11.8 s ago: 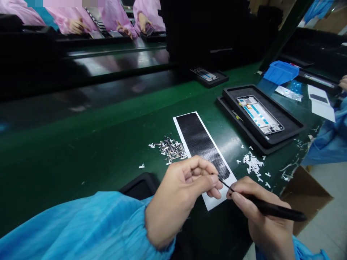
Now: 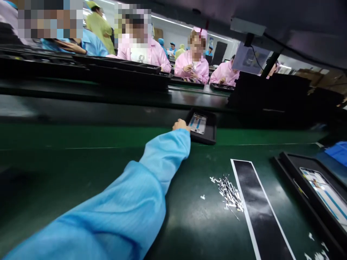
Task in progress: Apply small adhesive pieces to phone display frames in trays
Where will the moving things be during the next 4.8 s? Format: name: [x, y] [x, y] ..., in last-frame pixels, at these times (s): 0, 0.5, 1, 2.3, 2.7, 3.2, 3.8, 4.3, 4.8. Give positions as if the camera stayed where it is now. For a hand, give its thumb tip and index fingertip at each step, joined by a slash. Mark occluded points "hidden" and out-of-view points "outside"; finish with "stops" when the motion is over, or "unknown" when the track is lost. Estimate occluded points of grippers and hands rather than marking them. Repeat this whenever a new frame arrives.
black tweezers: hidden outside [305, 253] outside outside outside outside stops

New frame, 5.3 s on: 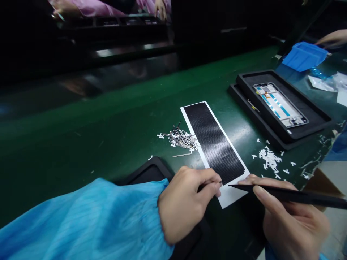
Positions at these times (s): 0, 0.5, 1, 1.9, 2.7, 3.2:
black tweezers: [290, 196] [285, 197] [283, 197] [283, 199] [299, 199] [272, 208]
small black adhesive strip: [221, 183] [222, 187] [222, 188] [222, 189] [222, 166] [234, 201]
left hand: [217, 182]/[221, 199] [222, 187]/[222, 209] [220, 188]/[221, 210] [223, 191]/[222, 206] [225, 173]/[226, 183] [228, 200]/[235, 213]
right hand: [254, 188]/[252, 186] [249, 193]/[246, 189] [247, 192]/[244, 189] [249, 191]/[246, 191] [262, 188]/[258, 188] [241, 203]/[240, 217]

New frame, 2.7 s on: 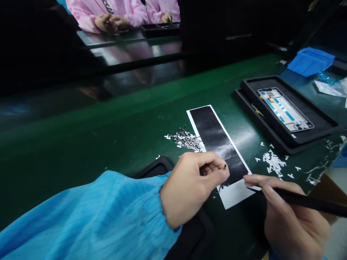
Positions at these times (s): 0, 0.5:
black tweezers: [301, 201] [274, 209]
small black adhesive strip: [225, 167] [236, 201]
left hand: [228, 174]/[229, 183] [230, 200]/[237, 213]
right hand: [264, 190]/[260, 190] [244, 203]/[243, 216]

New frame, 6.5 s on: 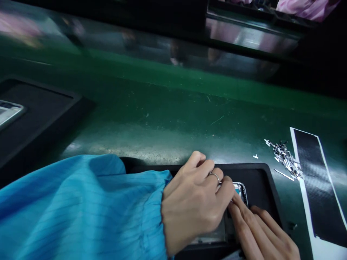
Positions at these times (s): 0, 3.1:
left hand: [223, 183]/[222, 192] [203, 178]/[201, 191]

